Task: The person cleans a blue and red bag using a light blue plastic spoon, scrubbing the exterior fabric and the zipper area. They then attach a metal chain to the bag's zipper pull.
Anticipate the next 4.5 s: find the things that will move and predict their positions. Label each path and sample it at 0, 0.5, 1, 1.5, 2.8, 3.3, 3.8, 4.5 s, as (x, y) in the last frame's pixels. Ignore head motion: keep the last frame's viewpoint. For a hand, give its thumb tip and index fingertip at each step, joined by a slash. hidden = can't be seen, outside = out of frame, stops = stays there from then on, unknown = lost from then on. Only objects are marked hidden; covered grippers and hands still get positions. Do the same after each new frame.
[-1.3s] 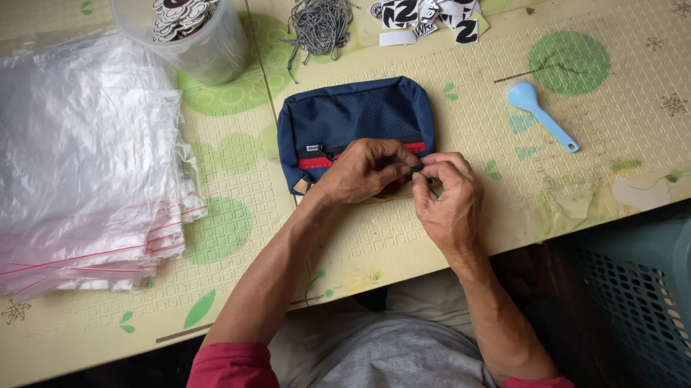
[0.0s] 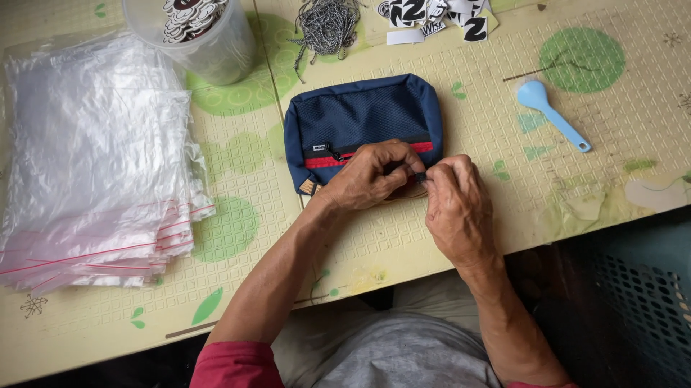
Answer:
left hand: (409, 173)/(422, 173) (410, 176)/(423, 171) (411, 173)/(412, 157) (418, 178)/(419, 158) (419, 185)/(416, 157) (417, 182)/(418, 159) stops

